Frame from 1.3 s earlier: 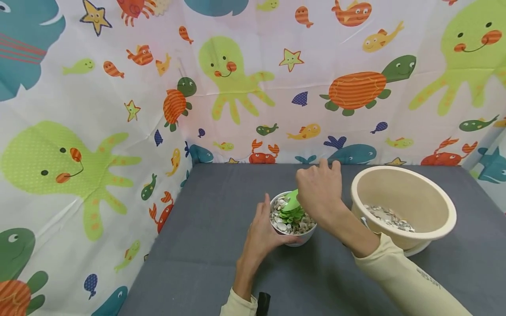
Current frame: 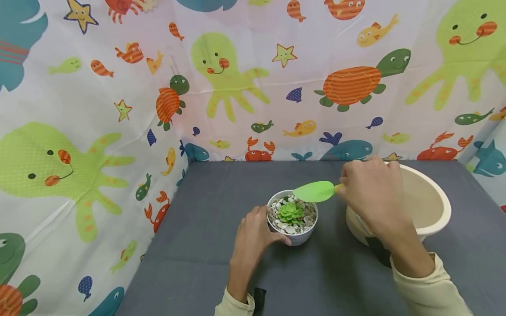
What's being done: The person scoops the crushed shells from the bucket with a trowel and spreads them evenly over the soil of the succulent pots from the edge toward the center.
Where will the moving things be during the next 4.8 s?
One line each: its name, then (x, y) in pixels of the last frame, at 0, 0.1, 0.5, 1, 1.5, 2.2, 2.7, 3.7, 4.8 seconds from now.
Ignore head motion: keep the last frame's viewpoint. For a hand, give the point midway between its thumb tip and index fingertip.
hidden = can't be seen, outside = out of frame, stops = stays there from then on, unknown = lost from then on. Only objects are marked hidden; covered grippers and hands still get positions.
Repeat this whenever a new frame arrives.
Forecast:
green trowel with yellow handle: (326, 190) (331, 187) (394, 180) (420, 198) (403, 210) (389, 207) (409, 203) (416, 198) (389, 198)
scoop of crushed shells: hidden hidden hidden hidden hidden hidden (372, 196) (375, 189) (348, 193)
left hand: (281, 225) (283, 226) (285, 220) (349, 200) (372, 205) (373, 207) (373, 207) (363, 205) (329, 204)
right hand: (343, 182) (353, 180) (434, 179) (437, 198) (415, 203) (407, 202) (437, 202) (453, 197) (420, 193)

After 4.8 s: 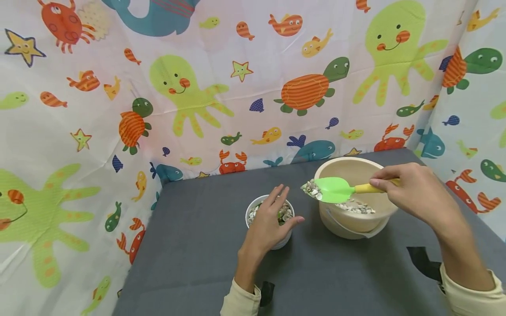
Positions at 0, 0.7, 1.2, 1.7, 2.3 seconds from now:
green trowel with yellow handle: (346, 190) (328, 190) (318, 193) (303, 200) (284, 204)
scoop of crushed shells: (311, 190) (295, 192) (286, 195) (275, 204) (260, 212)
left hand: (297, 203) (284, 202) (277, 201) (268, 204) (262, 214)
right hand: (370, 181) (348, 182) (338, 184) (321, 192) (298, 195)

